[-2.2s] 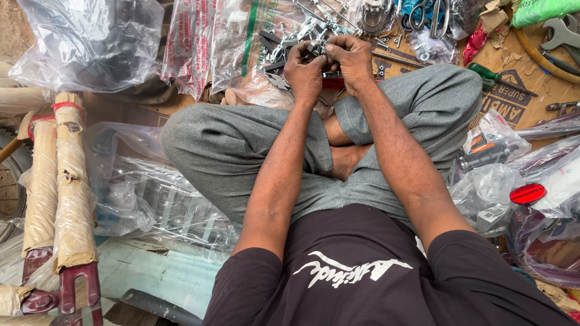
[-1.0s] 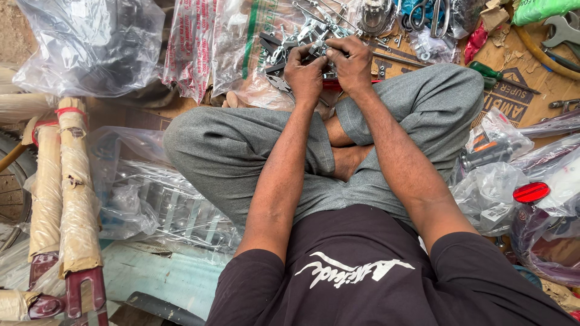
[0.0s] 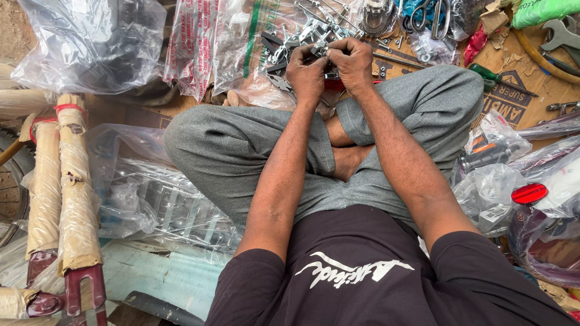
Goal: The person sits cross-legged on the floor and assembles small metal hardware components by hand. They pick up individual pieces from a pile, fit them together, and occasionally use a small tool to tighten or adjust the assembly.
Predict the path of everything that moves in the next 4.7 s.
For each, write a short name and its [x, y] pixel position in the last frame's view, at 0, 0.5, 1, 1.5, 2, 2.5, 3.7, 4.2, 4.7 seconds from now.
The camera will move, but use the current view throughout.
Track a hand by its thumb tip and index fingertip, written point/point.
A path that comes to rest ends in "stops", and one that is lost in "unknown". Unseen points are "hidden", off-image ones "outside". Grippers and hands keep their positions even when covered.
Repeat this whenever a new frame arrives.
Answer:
small metal brake clamp assembly with black pads: [320, 52] [321, 52] [322, 53] [325, 55] [323, 57] [321, 61] [324, 56] [327, 61] [340, 55]
left hand: [325, 56]/[316, 48] [326, 57]/[317, 49] [328, 58]/[317, 49] [329, 60]/[317, 49] [321, 58]/[314, 48] [307, 47]/[317, 54] [310, 41]/[326, 63] [313, 41]/[326, 61] [330, 40]/[340, 62]
right hand: [329, 51]/[330, 49] [330, 52]/[329, 47] [330, 45]/[336, 58] [347, 54]/[338, 52] [336, 55]/[336, 43] [333, 50]/[335, 27] [333, 50]/[336, 48] [332, 48]/[335, 64] [348, 60]/[353, 59]

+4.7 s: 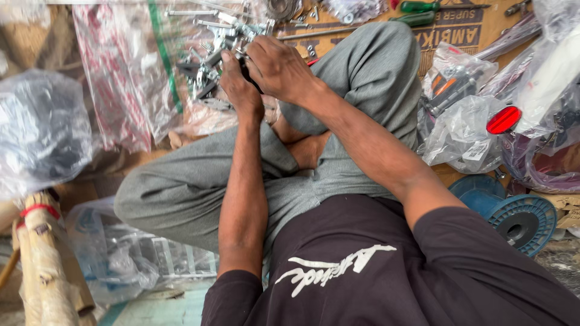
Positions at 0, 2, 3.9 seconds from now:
small metal brake clamp assembly with black pads: [243, 62] outside [416, 12]
plastic-wrapped maroon mudguards with red reflectors: [542, 122] [511, 167] [461, 211]
left hand: [225, 55]/[249, 67] outside [430, 11]/[422, 33]
right hand: [252, 63]/[256, 60] [473, 3]/[475, 6] [451, 102]/[469, 98]

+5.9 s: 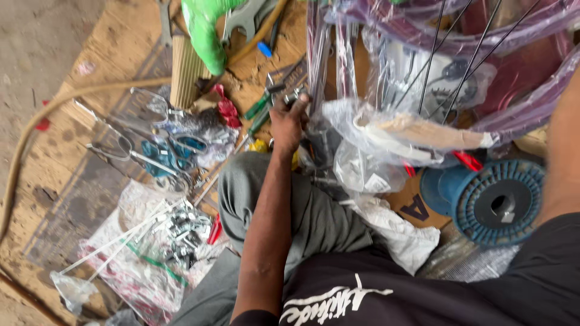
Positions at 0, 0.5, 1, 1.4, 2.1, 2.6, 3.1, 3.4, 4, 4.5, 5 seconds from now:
small metal brake clamp assembly with black pads: [290, 96] [301, 103] [301, 95] [304, 91] [187, 152] [170, 276] [179, 266] [177, 262] [179, 257] stops
small steel spanner: hidden hidden hidden hidden hidden [165, 275] [167, 269] [165, 261] [186, 246] [188, 255] [178, 243]
plastic-wrapped maroon mudguards with red reflectors: hidden hidden [451, 118] [450, 108] [322, 96] stops
left hand: [305, 96]/[300, 93] [311, 103]/[298, 89] [311, 98]/[298, 85] [314, 92]/[299, 80] [164, 174]/[185, 135] [149, 296]/[166, 261] [159, 274]/[176, 254] [160, 273]/[178, 255] [165, 267]/[174, 246] stops

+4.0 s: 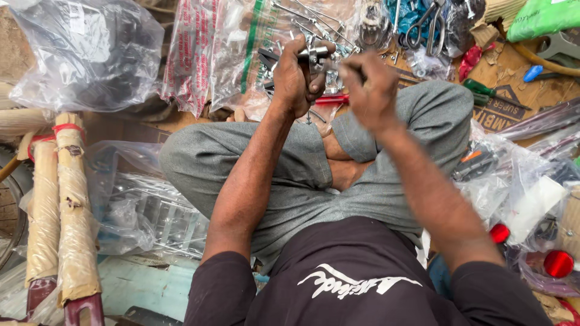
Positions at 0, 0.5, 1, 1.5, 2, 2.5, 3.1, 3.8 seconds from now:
small metal brake clamp assembly with black pads: [314, 55] [313, 55] [318, 59] [294, 20] [295, 24] [298, 34] [292, 42] [280, 35]
small steel spanner: [343, 69] [326, 72] [344, 56] [328, 17] [322, 18] [322, 26] [317, 35] [305, 36]
left hand: [297, 36]/[328, 46] [298, 39]/[328, 48] [302, 37]/[329, 48] outside/[312, 18] outside/[306, 21] [286, 7]/[305, 42] [278, 11]/[292, 41] [258, 7]/[278, 33]
right hand: [340, 64]/[342, 64] [333, 70]/[333, 67] [335, 56]/[339, 47] [314, 23]/[325, 15] [308, 21]/[319, 18] [306, 31]/[314, 23] [309, 41]/[315, 37] [294, 41]/[313, 33]

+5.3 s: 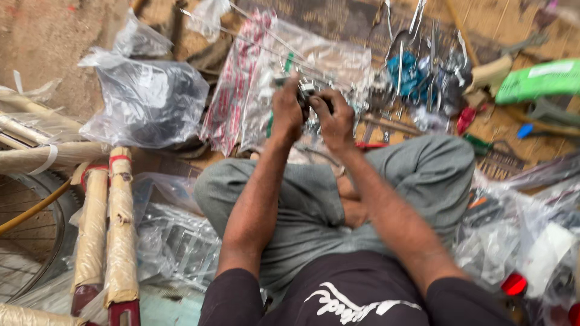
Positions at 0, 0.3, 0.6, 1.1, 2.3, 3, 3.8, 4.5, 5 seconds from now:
small metal brake clamp assembly with black pads: [304, 91] [303, 84] [308, 88] [304, 81] [315, 97] [309, 92] [344, 94] [305, 84] [316, 90]
small steel spanner: [322, 101] [344, 96] [329, 86] [328, 95] [336, 95] [330, 93] [349, 109] [347, 90] [341, 92]
left hand: [293, 71]/[307, 90] [284, 63]/[308, 86] [295, 67]/[308, 94] [288, 61]/[306, 85] [301, 72]/[310, 101] [297, 73]/[306, 100] [295, 74]/[303, 86] [281, 77]/[319, 83] [295, 75]/[325, 97]
right hand: [313, 100]/[317, 98] [330, 99]/[334, 98] [323, 93]/[337, 91] [325, 97]/[325, 96] [325, 99]/[332, 92] [318, 88]/[326, 92] [355, 90]/[350, 96] [345, 101]/[339, 95] [342, 89]/[340, 89]

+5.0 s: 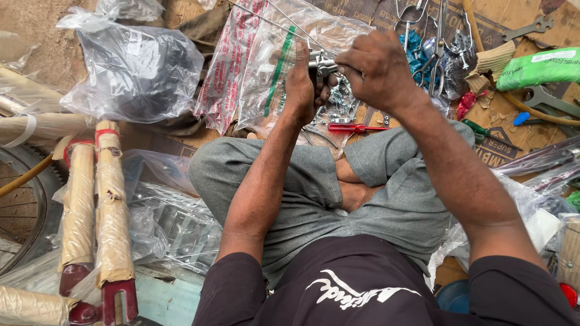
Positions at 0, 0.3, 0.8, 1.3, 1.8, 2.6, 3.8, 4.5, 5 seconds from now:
small steel spanner: [346, 68] [328, 83] [343, 63] [349, 76] [334, 58] [339, 59] [334, 75] [347, 61] [344, 78]
left hand: [300, 47]/[329, 73] [300, 47]/[327, 69] [303, 43]/[324, 70] [305, 40]/[323, 60] [315, 47]/[330, 68] [304, 41]/[324, 62] [305, 47]/[324, 68] [314, 47]/[329, 69] [306, 47]/[319, 68]
right hand: [348, 64]/[345, 64] [327, 81]/[328, 79] [340, 62]/[344, 61] [340, 68]/[342, 72] [342, 53]/[349, 55] [336, 61]/[343, 57] [331, 73]/[334, 77] [338, 66]/[348, 62] [332, 71]/[339, 70]

